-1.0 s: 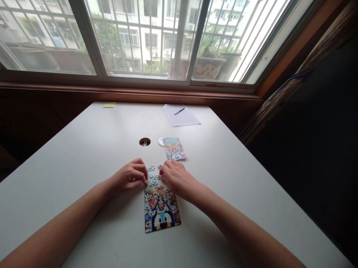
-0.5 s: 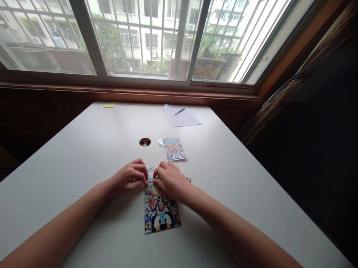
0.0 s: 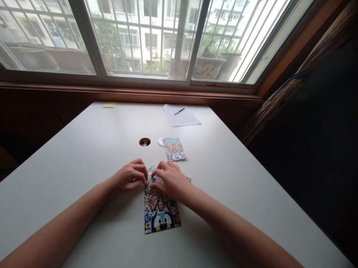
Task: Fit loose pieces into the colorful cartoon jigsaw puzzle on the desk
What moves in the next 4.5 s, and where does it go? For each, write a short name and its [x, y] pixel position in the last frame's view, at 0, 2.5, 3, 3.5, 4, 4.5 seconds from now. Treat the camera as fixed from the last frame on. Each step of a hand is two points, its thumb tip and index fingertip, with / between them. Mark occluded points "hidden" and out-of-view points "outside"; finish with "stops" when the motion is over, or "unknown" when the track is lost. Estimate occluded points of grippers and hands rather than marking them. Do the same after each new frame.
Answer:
light blue multicolored puzzle piece: [152, 180] [153, 182] [153, 182] [153, 183] [154, 182] [174, 164]
left hand: [145, 180]/[147, 188] [144, 184]/[148, 190] [142, 186]/[148, 190] [140, 189]/[153, 192] stops
right hand: [151, 185]/[153, 178] [155, 180]/[155, 177] [156, 180]/[155, 177] [157, 181]/[153, 176] [157, 180]/[155, 174] [174, 160]/[173, 156]

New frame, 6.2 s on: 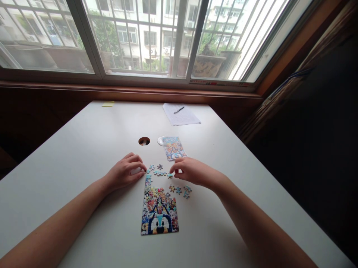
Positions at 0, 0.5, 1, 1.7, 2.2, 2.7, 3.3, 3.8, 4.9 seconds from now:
left hand: [144, 172]/[146, 172] [144, 172]/[147, 172] [144, 171]/[147, 170] [140, 174]/[147, 177] [156, 202]/[166, 201] [160, 209]/[172, 203] [161, 209]/[172, 203] [160, 209]/[171, 203] [159, 211]/[175, 206]
right hand: [177, 175]/[170, 177] [180, 176]/[175, 179] [190, 195]/[185, 192] [177, 190]/[173, 190] [178, 191]/[175, 192] [179, 194]/[176, 194] [177, 195]/[173, 193] [176, 194]/[171, 193] [179, 192]/[173, 190]

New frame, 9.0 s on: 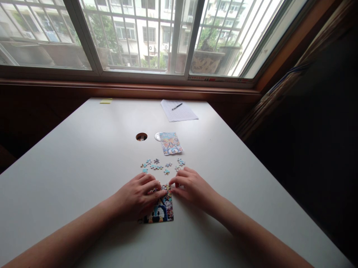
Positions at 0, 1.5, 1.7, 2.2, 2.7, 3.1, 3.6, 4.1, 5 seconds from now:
orange multicolored puzzle piece: [168, 187] [169, 192] [172, 188] [174, 177] stops
left hand: [155, 199]/[169, 193] [154, 200]/[169, 193] [154, 200]/[169, 193] [155, 200]/[170, 193] [154, 198]/[168, 193] [144, 178]/[154, 176] [139, 167]/[146, 167] [138, 166]/[145, 166] [139, 168]/[146, 168]
right hand: [173, 189]/[170, 187] [172, 194]/[172, 192] [173, 188]/[175, 188] [183, 170]/[181, 172] [194, 171]/[190, 171] [190, 174]/[186, 176] [187, 176]/[184, 178] [184, 173]/[179, 172] [185, 173]/[183, 174]

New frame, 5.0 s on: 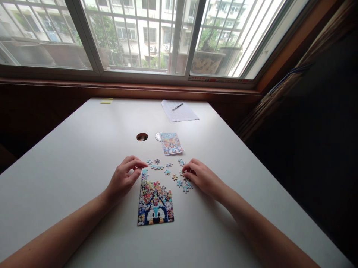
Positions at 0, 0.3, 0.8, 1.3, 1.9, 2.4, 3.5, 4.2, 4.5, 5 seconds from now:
left hand: [140, 168]/[147, 168] [140, 169]/[147, 169] [141, 170]/[149, 171] [143, 171]/[150, 173] stops

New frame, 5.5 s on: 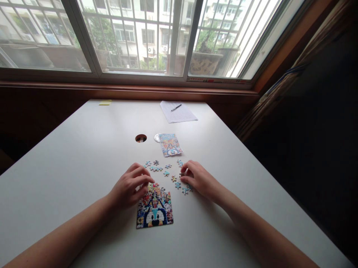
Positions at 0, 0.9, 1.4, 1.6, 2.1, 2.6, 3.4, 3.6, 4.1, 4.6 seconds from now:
pale multicolored puzzle piece: [181, 175] [167, 186] stops
left hand: [146, 183]/[155, 184] [153, 200]/[165, 196] [153, 200]/[167, 196] [151, 201]/[166, 196] [155, 200]/[167, 194] [155, 198]/[165, 191] stops
right hand: [183, 178]/[183, 175] [170, 184]/[167, 187] [170, 185]/[166, 187] [170, 186]/[166, 188] [169, 187]/[168, 189] [177, 187]/[172, 188] [177, 193]/[170, 191] stops

